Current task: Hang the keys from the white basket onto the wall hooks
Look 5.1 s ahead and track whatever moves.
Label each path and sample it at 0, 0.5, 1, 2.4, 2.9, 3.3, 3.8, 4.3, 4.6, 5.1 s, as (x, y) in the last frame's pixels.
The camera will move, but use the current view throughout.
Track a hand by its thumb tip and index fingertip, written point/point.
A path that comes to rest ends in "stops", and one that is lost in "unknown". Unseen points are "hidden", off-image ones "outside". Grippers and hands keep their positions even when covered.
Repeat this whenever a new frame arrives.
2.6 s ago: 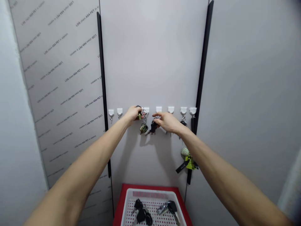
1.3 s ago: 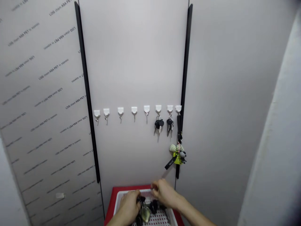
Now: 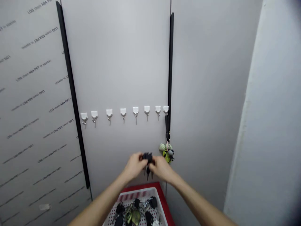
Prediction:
black strap keychain with neon tag: (167, 151) (167, 151) (164, 137) (140, 201) (140, 201) (140, 201) (140, 201) (140, 201) (140, 201) (136, 200)
left hand: (146, 161)/(147, 161) (130, 207)/(134, 198) (128, 216)/(133, 213) (127, 210)/(128, 206) (127, 210)/(128, 207) (125, 201)/(125, 198) (129, 141)/(133, 161) (129, 151)/(135, 170) (129, 193)/(128, 194) (128, 203)/(129, 201)
right hand: (150, 164)/(148, 165) (162, 144)/(161, 144) (169, 115)/(169, 118) unknown

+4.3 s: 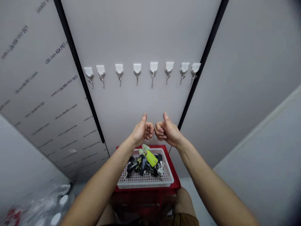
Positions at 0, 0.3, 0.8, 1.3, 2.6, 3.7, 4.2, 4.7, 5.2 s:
black strap keychain with neon tag: (150, 157) (150, 157) (147, 156) (143, 163) (151, 165) stops
keys with metal carabiner: (159, 158) (159, 158) (159, 158) (159, 158) (152, 159) (192, 93) (194, 99) (196, 92) (188, 98)
left hand: (145, 115)/(151, 133) (140, 151)/(140, 151) (140, 158)/(140, 156) (142, 157)/(141, 150) (151, 162)/(153, 160) (198, 97)/(198, 95) (195, 92)/(192, 97) (197, 88)/(199, 89) (183, 102)/(185, 98)
right hand: (163, 114)/(163, 132) (150, 151)/(152, 155) (150, 155)/(147, 152) (146, 162)/(141, 160) (159, 161)/(155, 158) (204, 84)/(201, 86) (197, 88)/(192, 87) (199, 80)/(199, 82) (193, 87)/(194, 87)

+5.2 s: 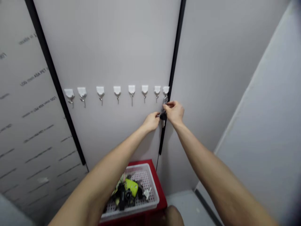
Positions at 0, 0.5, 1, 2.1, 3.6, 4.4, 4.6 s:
black keys on large ring: hidden hidden (141, 189) (144, 158) (156, 108) stops
bunch of black-headed keys: hidden hidden hidden (138, 170) hidden (141, 190) (140, 189)
left hand: (158, 118)/(160, 114) (134, 175)/(137, 171) (129, 186)/(133, 185) (137, 162)/(139, 164) (153, 110)/(155, 104) (132, 186)/(135, 183) (132, 185)/(135, 183)
right hand: (165, 105)/(166, 105) (143, 177)/(140, 176) (140, 189)/(140, 189) (148, 154)/(147, 156) (158, 101)/(156, 105) (144, 195)/(142, 191) (142, 194)/(142, 190)

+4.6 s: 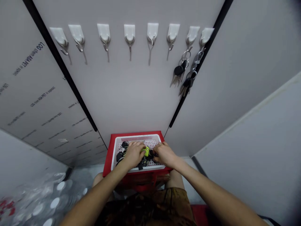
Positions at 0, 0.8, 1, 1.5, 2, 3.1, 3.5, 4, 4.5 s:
black strap keychain with neon tag: (146, 152) (146, 152) (146, 152) (146, 152) (146, 152) (146, 152) (133, 150) (141, 147) (142, 144)
bunch of black-headed keys: (152, 154) (152, 153) (152, 144) (154, 125) (169, 62) stops
left hand: (145, 151)/(147, 150) (144, 152)/(147, 148) (149, 146)/(151, 136) (156, 129)/(157, 123) (169, 64)/(168, 61) (128, 142)/(129, 139) (132, 149)/(132, 146) (132, 148)/(134, 141) (140, 137)/(145, 141)
right hand: (155, 159)/(154, 156) (157, 152)/(157, 154) (155, 142)/(156, 145) (156, 119)/(156, 123) (178, 46)/(174, 56) (144, 145)/(142, 144) (138, 145)/(137, 146) (145, 139)/(146, 142) (149, 135)/(149, 138)

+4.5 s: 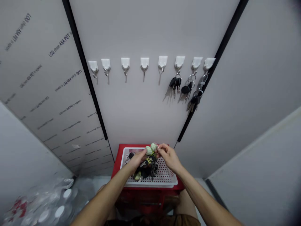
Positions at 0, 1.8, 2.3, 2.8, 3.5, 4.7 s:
black strap keychain with neon tag: (150, 156) (159, 114) (153, 118) stops
left hand: (148, 149)/(153, 153) (166, 58)/(164, 59) unknown
right hand: (158, 148)/(158, 151) (166, 75)/(162, 78) (169, 92)/(166, 89) (155, 165)/(154, 162) (150, 166)/(148, 164) (150, 157)/(148, 159)

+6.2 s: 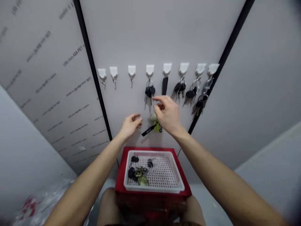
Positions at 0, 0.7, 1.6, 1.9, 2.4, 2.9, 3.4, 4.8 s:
keys with olive-green charm: (142, 177) (142, 177) (146, 179) (147, 179) (146, 179) (151, 172) (146, 166) (130, 97)
left hand: (143, 120)/(143, 118) (141, 170)/(142, 167) (143, 172)/(142, 172) (143, 174)/(142, 174) (139, 173)/(142, 175) (147, 170)/(148, 165) (145, 159)/(147, 159) (128, 82)/(129, 82)
right hand: (156, 108)/(151, 103) (150, 167)/(148, 165) (155, 169)/(154, 169) (157, 169)/(155, 171) (154, 174)/(152, 174) (154, 162)/(153, 164) (151, 159)/(153, 160) (137, 95)/(133, 87)

